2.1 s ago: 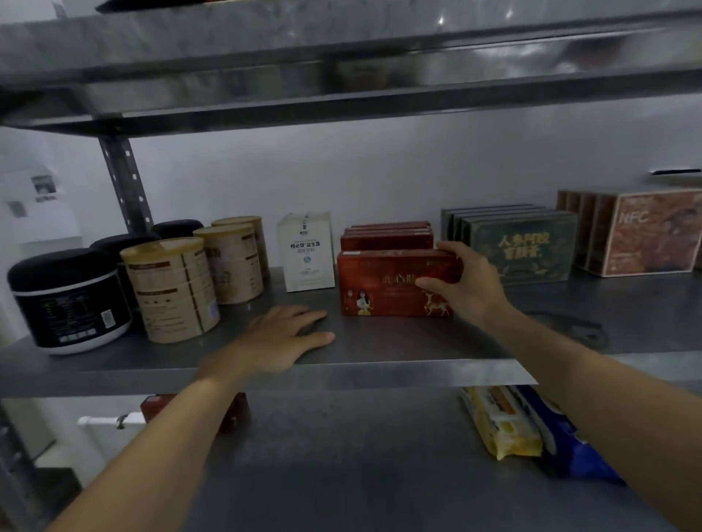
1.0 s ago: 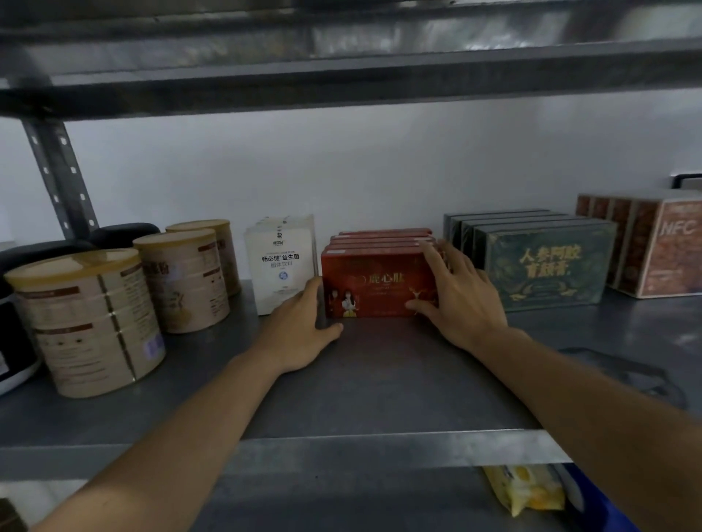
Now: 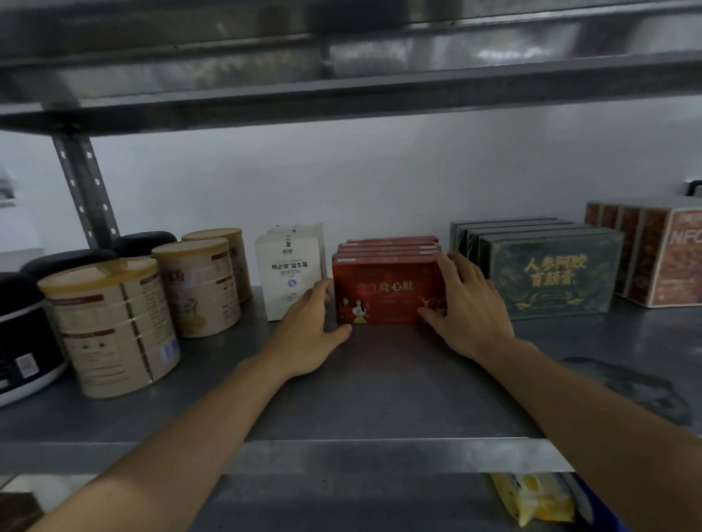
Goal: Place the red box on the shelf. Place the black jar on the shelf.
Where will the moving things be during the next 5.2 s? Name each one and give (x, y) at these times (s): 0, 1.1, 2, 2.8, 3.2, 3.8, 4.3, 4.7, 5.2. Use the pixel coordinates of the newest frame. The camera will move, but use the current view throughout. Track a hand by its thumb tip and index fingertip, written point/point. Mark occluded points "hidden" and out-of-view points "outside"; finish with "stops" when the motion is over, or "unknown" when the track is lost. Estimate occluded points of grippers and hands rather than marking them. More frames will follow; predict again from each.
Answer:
red box with gold deer: (388, 290) (399, 291) (398, 291) (401, 294) (400, 289) stops
left hand: (353, 322)/(340, 275) (416, 303)/(395, 247) (375, 244)/(361, 240) (372, 255)/(376, 244) (369, 243)/(364, 241) (350, 287)/(330, 265) (204, 359)/(191, 343) outside outside
right hand: (418, 307)/(438, 247) (421, 313)/(395, 242) (404, 289)/(390, 229) (405, 268)/(387, 243) (404, 294)/(388, 239) (374, 318)/(394, 271) (300, 364)/(335, 310) (149, 429)/(215, 351) outside

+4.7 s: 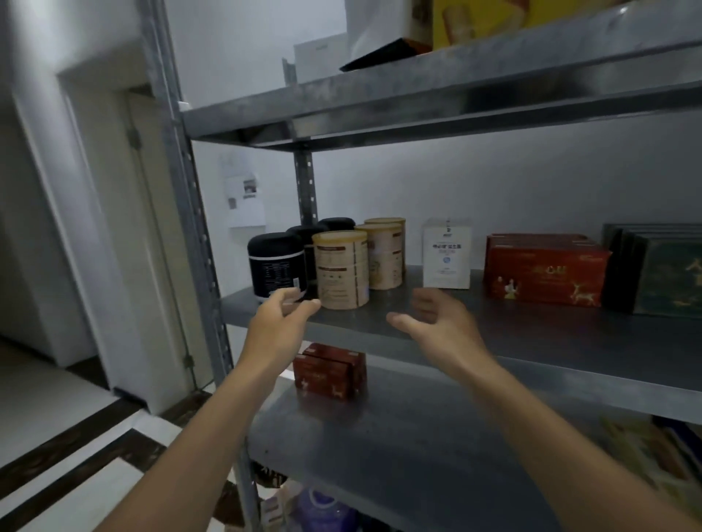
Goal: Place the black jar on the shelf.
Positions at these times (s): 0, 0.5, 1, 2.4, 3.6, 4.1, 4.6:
black jar with white bands: (278, 267) (278, 267) (278, 269) (324, 272) (326, 272) (296, 266) (290, 267)
black jar with white bands: (307, 241) (307, 241) (307, 241) (301, 251) (302, 249) (296, 225) (296, 225)
left hand: (315, 294)/(303, 287) (239, 281)/(230, 266) (265, 279)/(248, 245) (298, 261)/(286, 229) (295, 251)/(286, 228) (279, 287)/(272, 237) (277, 288)/(267, 236)
right hand: (387, 310)/(411, 284) (260, 293)/(285, 272) (269, 281)/(310, 254) (292, 277)/(333, 244) (299, 278)/(335, 247) (293, 268)/(305, 257) (286, 283)/(311, 258)

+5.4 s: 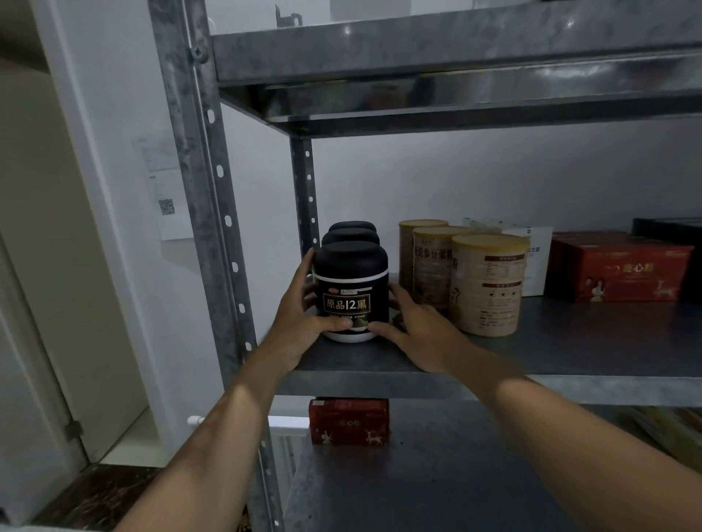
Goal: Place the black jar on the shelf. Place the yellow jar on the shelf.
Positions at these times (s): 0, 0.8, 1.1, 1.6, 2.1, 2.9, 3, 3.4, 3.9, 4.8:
yellow soy milk powder jar: (434, 267) (434, 267) (434, 267) (434, 267) (434, 267) (434, 267) (434, 267) (434, 267) (433, 263) (422, 259)
yellow soy milk powder jar: (412, 241) (412, 241) (412, 241) (403, 239) (400, 246) (403, 249) (403, 250) (403, 251) (411, 224) (411, 224)
left hand: (352, 324)/(317, 250) (394, 239)/(391, 216) (397, 213)/(395, 197) (397, 223)/(402, 213) (390, 228)/(400, 222) (387, 229)/(404, 224) (386, 228)/(403, 223) (386, 228)/(402, 223) (396, 241)/(399, 225) (397, 236)/(404, 226)
right hand: (368, 322)/(381, 275) (431, 219)/(435, 202) (416, 204)/(425, 199) (409, 219)/(427, 233) (401, 219)/(421, 233) (404, 222)/(418, 229) (402, 222)/(417, 227) (404, 223)/(415, 227) (413, 241)/(428, 227) (406, 242)/(415, 227)

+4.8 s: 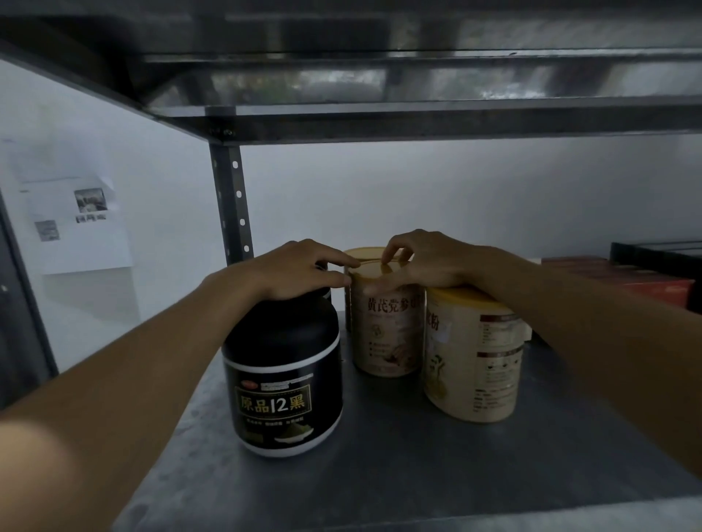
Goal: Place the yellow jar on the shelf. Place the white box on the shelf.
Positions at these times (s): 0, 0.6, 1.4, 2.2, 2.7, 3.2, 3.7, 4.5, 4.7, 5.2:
yellow soy milk powder jar: (474, 351) (474, 351) (454, 361) (404, 367) (402, 363) (405, 362) (405, 362) (410, 376) stops
yellow soy milk powder jar: (387, 321) (387, 318) (419, 320) stops
white probiotic box: (529, 308) (529, 308) (529, 308) (529, 308) (529, 308) (529, 308) (529, 308) (529, 308) (529, 308) (504, 301)
left hand: (351, 277)/(362, 261) (352, 276)/(364, 267) (364, 311)/(365, 276) (389, 340)/(372, 286) (385, 338)/(371, 283) (391, 330)/(378, 282) (385, 328)/(379, 280) (524, 254)/(480, 223) (523, 271)/(488, 221) (499, 276)/(467, 219)
right hand: (365, 287)/(376, 262) (369, 285)/(380, 260) (427, 341)/(449, 267) (404, 395)/(418, 309) (402, 381)/(422, 315) (399, 388)/(416, 323) (395, 386)/(415, 321) (536, 257)/(531, 222) (536, 218)/(531, 220) (485, 203)/(482, 219)

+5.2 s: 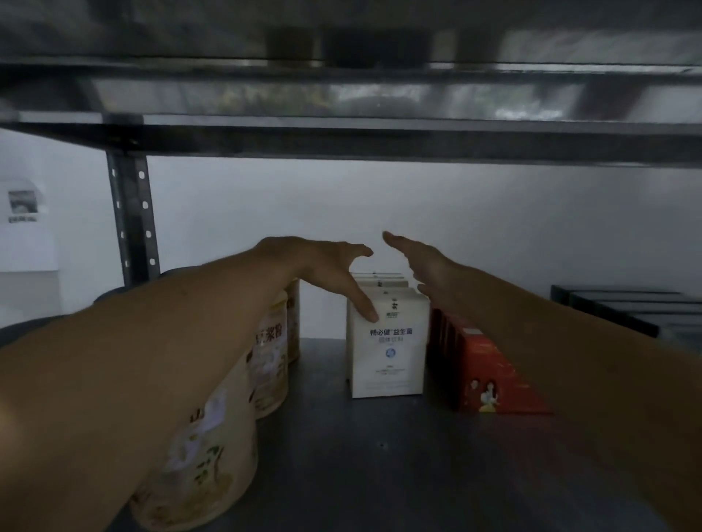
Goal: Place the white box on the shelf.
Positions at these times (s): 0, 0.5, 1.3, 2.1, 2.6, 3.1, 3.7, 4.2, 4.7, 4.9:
white probiotic box: (388, 346) (391, 346) (388, 347) (381, 338) (382, 339) (381, 339) (378, 344) (376, 355) stops
left hand: (377, 317)/(372, 248) (373, 337)/(377, 263) (373, 331)/(370, 287) (356, 330)/(364, 259) (371, 320)/(371, 257) (375, 320)/(376, 274) (374, 328)/(378, 279) (370, 342)/(374, 299) (371, 339)/(371, 290) (371, 341)/(370, 290)
right hand: (378, 232)/(395, 248) (373, 248)/(378, 252) (401, 336)/(393, 281) (389, 334)/(400, 263) (384, 244)/(399, 251) (371, 265)/(377, 272) (371, 273)/(370, 283) (364, 277)/(365, 288) (375, 253)/(388, 269) (384, 254)/(394, 274)

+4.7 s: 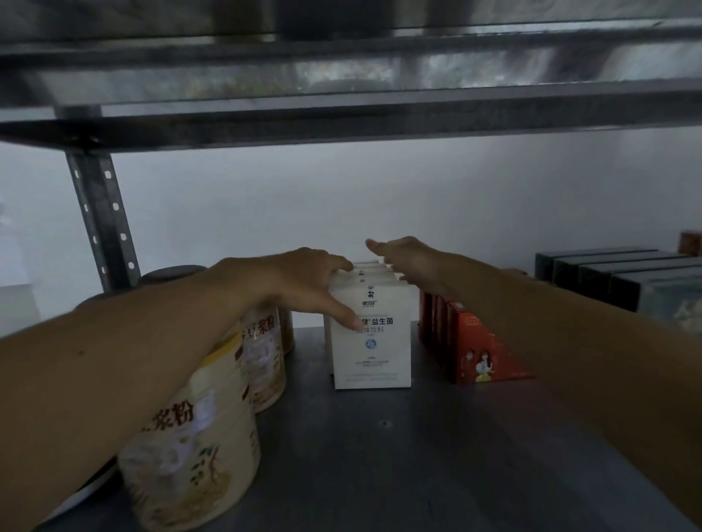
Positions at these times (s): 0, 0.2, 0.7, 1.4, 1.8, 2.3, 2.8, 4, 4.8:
left hand: (364, 323)/(360, 274) (365, 324)/(359, 275) (357, 315)/(346, 263) (346, 324)/(334, 301) (342, 327)/(334, 303) (343, 327)/(329, 290) (351, 319)/(341, 266) (340, 321)/(336, 266) (349, 313)/(334, 254)
right hand: (361, 237)/(376, 252) (371, 236)/(381, 256) (390, 235)/(391, 248) (365, 295)/(372, 282) (361, 307)/(372, 279) (362, 313)/(369, 278) (363, 311)/(368, 278) (350, 373)/(369, 311) (345, 376)/(364, 306)

